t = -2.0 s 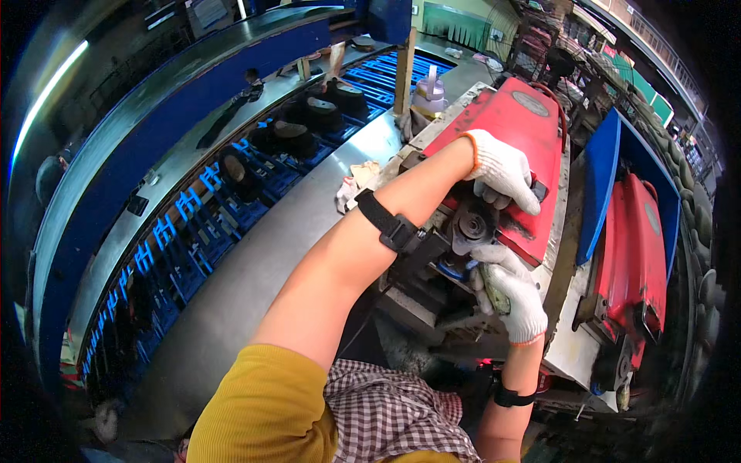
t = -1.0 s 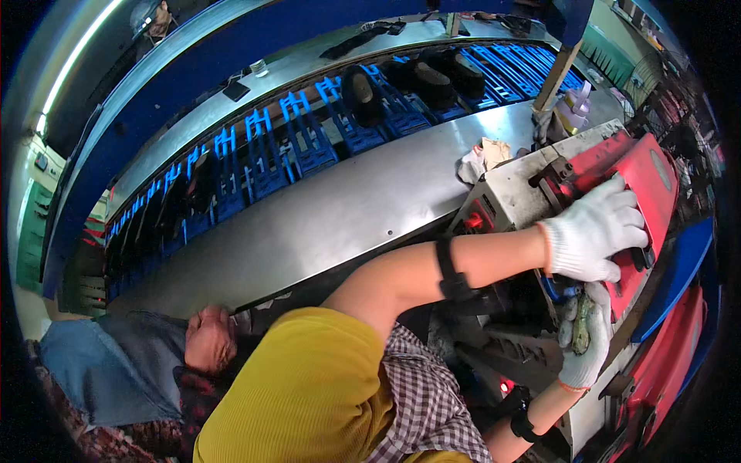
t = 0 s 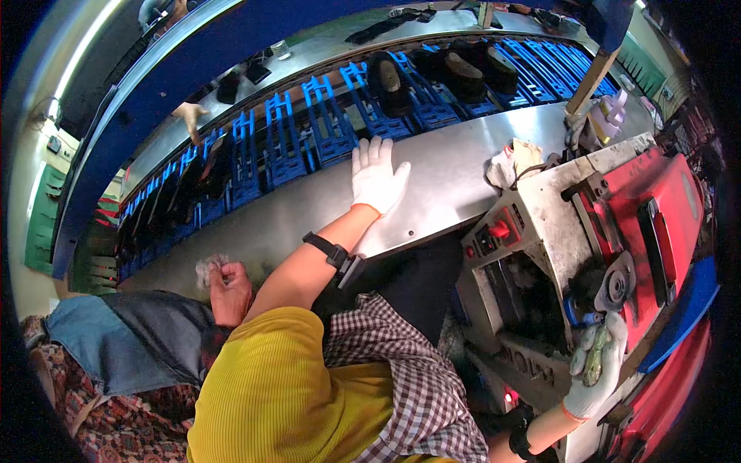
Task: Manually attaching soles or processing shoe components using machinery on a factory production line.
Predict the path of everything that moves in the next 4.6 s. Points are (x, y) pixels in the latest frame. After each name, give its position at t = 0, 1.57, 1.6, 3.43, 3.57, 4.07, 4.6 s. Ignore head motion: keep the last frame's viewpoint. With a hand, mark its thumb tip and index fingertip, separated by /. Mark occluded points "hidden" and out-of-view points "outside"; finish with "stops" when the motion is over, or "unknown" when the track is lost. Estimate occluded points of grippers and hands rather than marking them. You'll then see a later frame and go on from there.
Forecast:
tape-wrapped press locking lever: (595, 357) (597, 357) (597, 357) (598, 361) (599, 358) (580, 349) (561, 277)
right hand: (615, 343)/(612, 314) (619, 348)/(615, 319) (619, 348)/(615, 319) (621, 349)/(618, 320) (621, 346)/(617, 317) (594, 335)/(598, 315) (549, 293)/(587, 259)

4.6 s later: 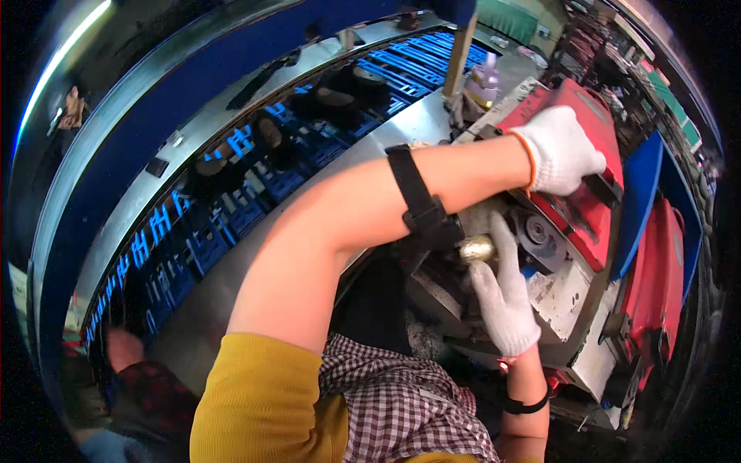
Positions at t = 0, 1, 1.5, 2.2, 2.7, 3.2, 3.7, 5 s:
red press lid with black handle: (570, 168) (579, 53) (579, 53) (579, 53) (579, 53) (579, 53) (579, 53) (639, 120)
black shoe on a last: hidden (567, 167) (305, 171) (250, 175) (239, 177) (251, 164) (238, 165) (238, 165)
black shoe on a last: (218, 171) (218, 171) (218, 171) (218, 171) (218, 171) (218, 171) (206, 191) (551, 157)
left hand: (576, 173)/(584, 166) (431, 156)/(440, 174) (296, 170)/(318, 157) (245, 161)/(249, 160) (234, 162)/(233, 169) (253, 154)/(237, 157) (207, 183)/(208, 190) (650, 54)/(632, 12)
right hand: (474, 267)/(497, 220) (616, 206)/(619, 180) (522, 278)/(533, 203) (573, 286)/(575, 266) (567, 283)/(575, 262) (565, 281)/(574, 264) (555, 280)/(564, 263) (526, 139)/(554, 136)

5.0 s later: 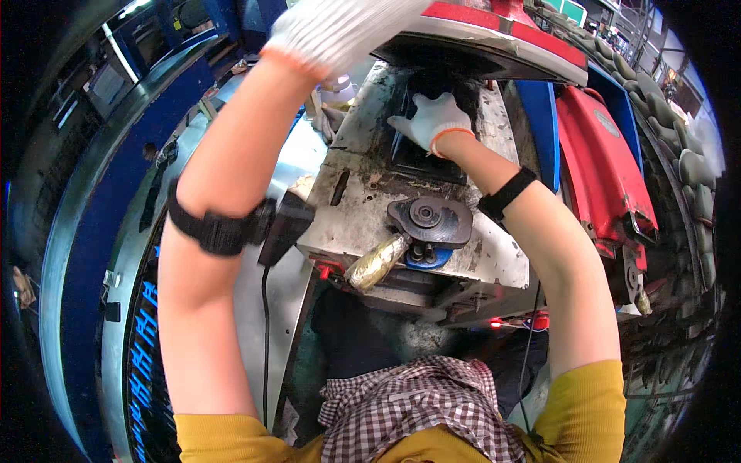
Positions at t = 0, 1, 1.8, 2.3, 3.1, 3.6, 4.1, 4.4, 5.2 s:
red press lid with black handle: (486, 35) (437, 113) (427, 118) stops
tape-wrapped press locking lever: (376, 264) (379, 264) (501, 255) hidden hidden hidden (530, 274) (520, 271) (519, 265)
black shoe on a last: (182, 239) (182, 239) (182, 239) (182, 239) (182, 239) (179, 232) (201, 194) (196, 192) (187, 185)
black shoe on a last: (211, 189) (211, 189) (199, 188) (201, 186) (226, 138) stops
black shoe on a last: (232, 152) (232, 152) (232, 152) (232, 152) (246, 124) (238, 124) stops
left hand: outside (482, 177)/(457, 171) (229, 157)/(213, 169) (223, 165)/(206, 193) (243, 129)/(217, 148) (191, 228)/(169, 242) (214, 186)/(193, 191) (215, 182)/(190, 190) (179, 244)/(152, 253)
right hand: (390, 121)/(421, 99) (409, 247)/(373, 238) (530, 257)/(536, 239) unknown

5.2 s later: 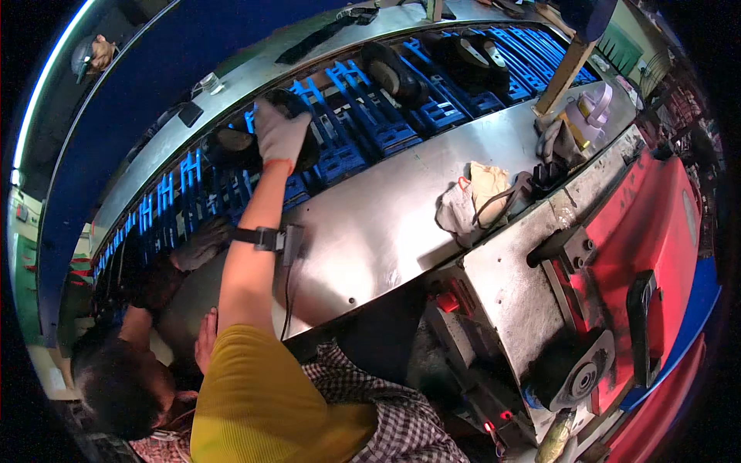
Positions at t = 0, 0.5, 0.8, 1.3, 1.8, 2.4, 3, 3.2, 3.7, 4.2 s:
tape-wrapped press locking lever: (557, 436) (556, 437) (554, 442) (552, 443) (549, 447) (552, 450) (557, 433) (556, 434) (555, 435) (554, 421)
black shoe on a last: (289, 125) (338, 112) (368, 92) (375, 88) (386, 89) (392, 87) stops
black shoe on a last: (394, 75) (394, 75) (394, 75) (394, 75) (449, 69) stops
left hand: (322, 111)/(284, 95) (344, 107)/(335, 103) (393, 89)/(383, 93) (400, 89)/(349, 67) (446, 90)/(421, 72) (423, 103)/(422, 81) (278, 109)/(230, 122) (280, 116)/(242, 140) (364, 96)/(338, 81) (433, 112)/(419, 72)
right hand: (555, 448)/(571, 441) (545, 457)/(573, 440) (552, 450)/(574, 443) (546, 446)/(573, 445) (553, 452)/(567, 445) (559, 438)/(574, 433) (560, 440)/(576, 433) (556, 447)/(575, 441) (554, 447)/(572, 442) (558, 429)/(570, 426)

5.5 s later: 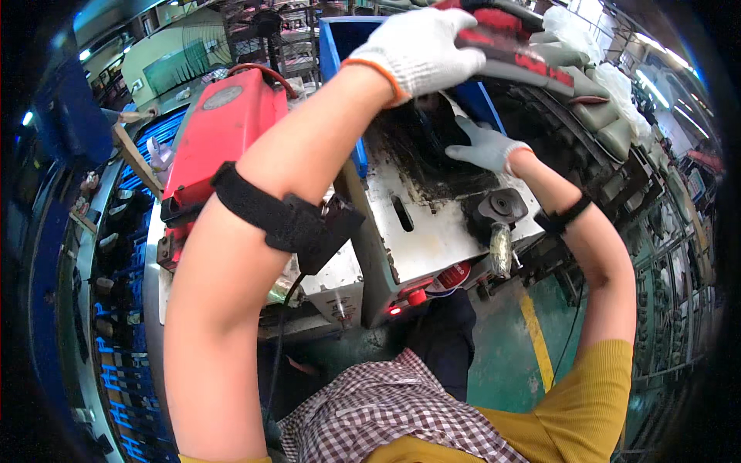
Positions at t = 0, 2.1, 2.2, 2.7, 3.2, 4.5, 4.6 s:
tape-wrapped press locking lever: (281, 289) (299, 259) (302, 259) (311, 257) (312, 259) (290, 254) (297, 252)
black shoe on a last: (438, 130) (100, 367) stops
left hand: (475, 55)/(469, 20) (129, 363)/(119, 360) (137, 357)/(131, 347) (149, 343)/(149, 332) (146, 334)/(148, 341) (146, 344)/(148, 347) (148, 335)/(150, 338)
right hand: (450, 153)/(461, 119) (293, 260)/(275, 236) (295, 260)/(275, 237) (303, 254)/(288, 231) (299, 249)/(293, 230) (276, 247)/(271, 226) (280, 245)/(276, 224)

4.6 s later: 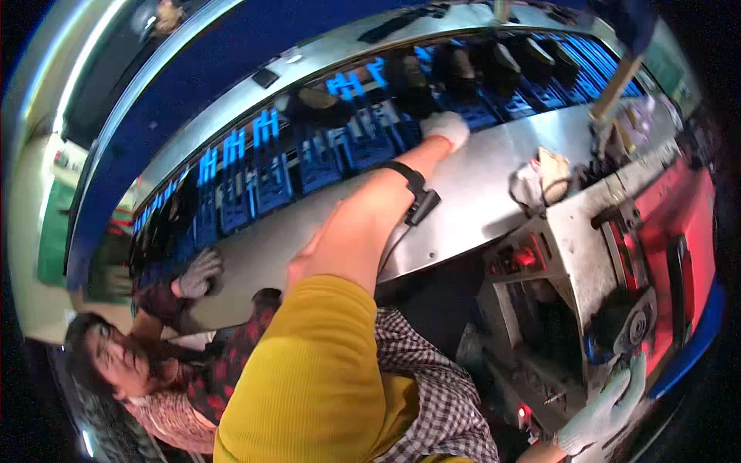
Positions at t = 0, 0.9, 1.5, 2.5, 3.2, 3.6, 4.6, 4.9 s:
tape-wrapped press locking lever: (619, 376) (622, 366) (612, 391) stops
black shoe on a last: (316, 108) (316, 108) (316, 108) (316, 108) (316, 108) (260, 99) (289, 145) (486, 261)
left hand: (445, 122)/(439, 122) (428, 142)/(425, 138) (444, 158)/(445, 144) (419, 164)/(431, 138) (438, 153)/(435, 142) (295, 95)/(291, 104) (331, 153)/(333, 123) (406, 236)/(427, 219)
right hand: (631, 369)/(643, 350) (630, 362)/(643, 344) (336, 291)/(334, 283) (347, 283)/(349, 277) (351, 291)/(342, 268) (499, 318)/(492, 304) (527, 348)/(516, 326) (510, 415)/(557, 317)

